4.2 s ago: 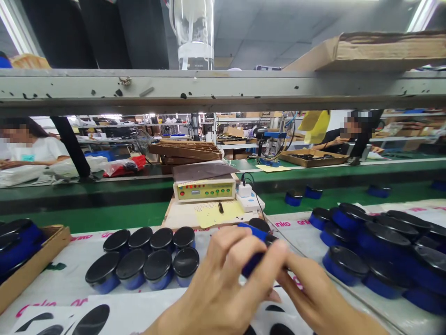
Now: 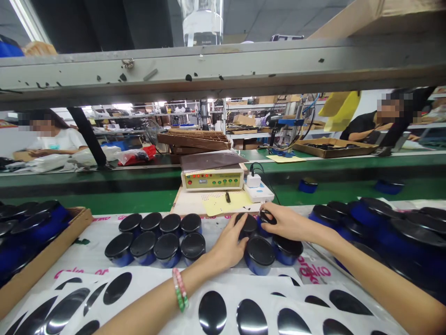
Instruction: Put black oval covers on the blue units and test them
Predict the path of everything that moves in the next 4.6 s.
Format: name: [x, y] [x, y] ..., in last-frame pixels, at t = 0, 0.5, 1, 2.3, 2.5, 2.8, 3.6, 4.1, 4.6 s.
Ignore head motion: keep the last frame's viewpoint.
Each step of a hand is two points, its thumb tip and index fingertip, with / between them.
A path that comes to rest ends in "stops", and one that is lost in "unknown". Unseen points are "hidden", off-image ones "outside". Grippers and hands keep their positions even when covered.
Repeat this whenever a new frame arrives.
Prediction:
blue unit with black top: [287, 248] [287, 248] [287, 248] [287, 248] [291, 249] [289, 246] [280, 238] [287, 242] [298, 245]
blue unit with black top: [245, 226] [254, 228] [264, 230] stops
blue unit with black top: [267, 221] [214, 221] [208, 226] [213, 226] [213, 226] [214, 227] [211, 222] stops
left hand: [246, 238]/[247, 213] [246, 245]/[256, 229] [243, 251]/[252, 217] [256, 234]/[255, 218] [248, 240]/[255, 221] [212, 237]/[224, 216] [179, 314]/[194, 280] [195, 305]/[215, 283] [275, 280]/[274, 242]
right hand: [266, 222]/[269, 218] [215, 227]/[215, 221] [209, 230]/[206, 228] [294, 238]/[301, 227] [289, 260]/[288, 245] [288, 254]/[282, 235] [272, 276]/[263, 261] [278, 242]/[274, 230] [292, 244]/[285, 229]

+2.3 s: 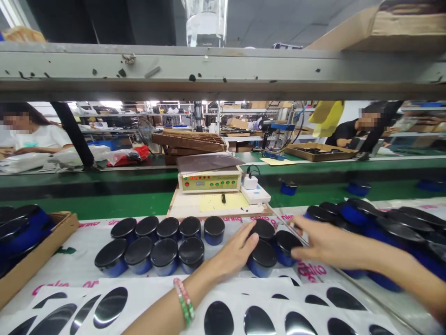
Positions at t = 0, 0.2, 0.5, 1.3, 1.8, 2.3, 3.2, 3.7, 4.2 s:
blue unit with black top: [286, 248] [292, 250] [290, 248] [283, 240] [286, 243] [297, 245] [214, 251] [217, 249] [217, 249]
left hand: [257, 236]/[255, 220] [250, 243]/[255, 223] [212, 241]/[223, 218] [181, 326]/[196, 287] [198, 314]/[219, 290] [277, 282]/[275, 243] [209, 321]/[223, 298] [198, 326]/[216, 290] [198, 301]/[212, 279]
right hand: [293, 239]/[300, 228] [289, 261]/[287, 246] [287, 255]/[281, 236] [277, 278]/[266, 264] [278, 243]/[273, 232] [292, 245]/[284, 230] [213, 255]/[209, 239] unknown

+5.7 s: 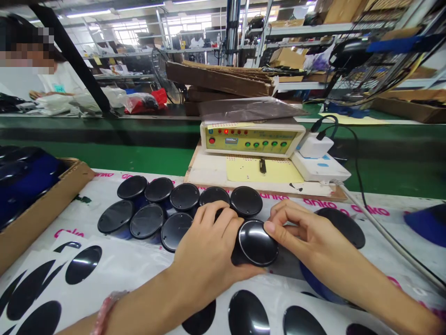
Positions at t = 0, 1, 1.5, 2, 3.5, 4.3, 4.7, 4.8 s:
blue unit with black top: [317, 280] [317, 280] [317, 280] [341, 277] [358, 280] [331, 243] stops
blue unit with black top: [340, 229] [340, 229] [340, 229] [340, 229] [340, 229] [291, 210] [282, 205] [276, 205]
left hand: [263, 267]/[244, 226] [262, 264]/[247, 226] [262, 264]/[247, 227] [266, 265]/[272, 230] outside outside outside outside
right hand: [266, 221]/[279, 239] [270, 223]/[280, 239] [261, 225]/[288, 236] [332, 270]/[316, 237] outside/[345, 274] [285, 220]/[277, 192] [277, 218]/[279, 186] [278, 220]/[279, 184]

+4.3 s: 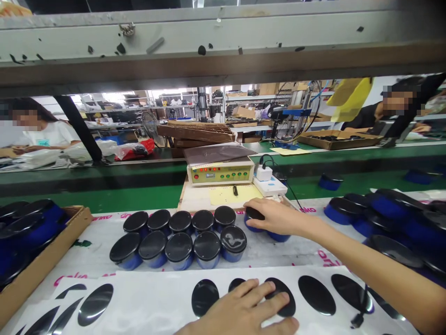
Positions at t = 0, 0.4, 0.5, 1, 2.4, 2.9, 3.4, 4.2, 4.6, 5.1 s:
blue unit with black top: [279, 234] [278, 234] [277, 235] [276, 236] [269, 245] stops
blue unit with black top: [254, 218] [249, 215] stops
blue unit with black top: [330, 182] [330, 182] [330, 182] [330, 182] [330, 182] [320, 181] [409, 236] [370, 225] [370, 225] hidden
black oval cover: [280, 297] [280, 297] [280, 297] [280, 297] [280, 297] [280, 297] [280, 297] [272, 311] [292, 284] [258, 198]
right hand: [251, 225]/[245, 207] [247, 224]/[245, 203] [247, 226]/[245, 201] [270, 245]/[266, 223] [362, 209]/[353, 189] [302, 178]/[304, 173] [413, 236]/[380, 219] [284, 323]/[265, 317] [311, 283]/[309, 294] [262, 187]/[265, 198]

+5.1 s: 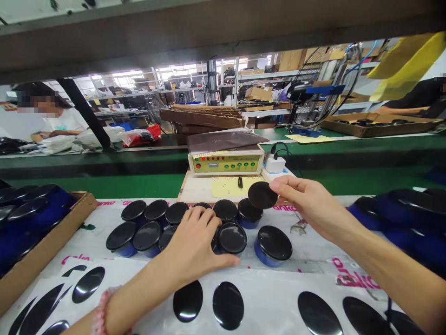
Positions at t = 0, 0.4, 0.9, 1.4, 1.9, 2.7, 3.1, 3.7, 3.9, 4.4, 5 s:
blue unit with black top: [273, 246] [273, 246] [273, 246] [273, 243] [289, 229] [287, 233] stops
blue unit with black top: [249, 214] [249, 214] [249, 211] [248, 212] [248, 212] [248, 212] [248, 212] [248, 212] [250, 207] [253, 202] outside
black oval cover: [263, 195] [256, 204] [251, 189] [261, 191] [295, 184] [260, 207] [257, 213] [255, 215] [262, 205] [250, 178] outside
left hand: [237, 259]/[221, 226] [238, 259]/[226, 225] [240, 263]/[225, 228] [240, 261]/[224, 225] [239, 261]/[223, 226] [242, 263]/[224, 226] [241, 261]/[225, 225] [240, 257]/[225, 227] [241, 258]/[225, 226] [245, 266]/[228, 218] outside/[284, 316]
right hand: [269, 182]/[272, 195] [257, 188]/[259, 199] [251, 207]/[254, 192] [264, 244]/[261, 199] [286, 233]/[298, 197] [254, 193]/[256, 199] [252, 194]/[256, 201] [253, 194]/[257, 203] [258, 187]/[259, 194] [253, 218]/[252, 181] outside

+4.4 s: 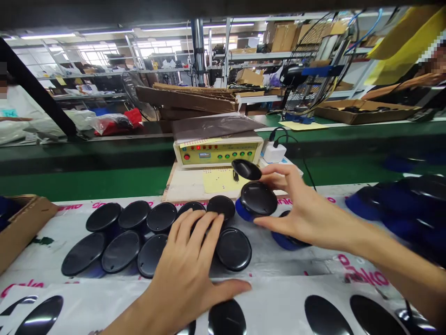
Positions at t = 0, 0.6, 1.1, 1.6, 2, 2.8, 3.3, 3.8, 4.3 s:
blue unit with black top: [256, 202] outside outside outside outside outside outside outside [246, 207]
black oval cover: [247, 169] outside outside outside outside outside outside outside [246, 202]
left hand: [250, 285]/[225, 224] outside outside outside outside outside outside outside/[290, 318] outside/[292, 332]
right hand: [257, 222]/[255, 175] outside outside outside outside outside outside outside/[272, 310] [249, 218]/[246, 187]

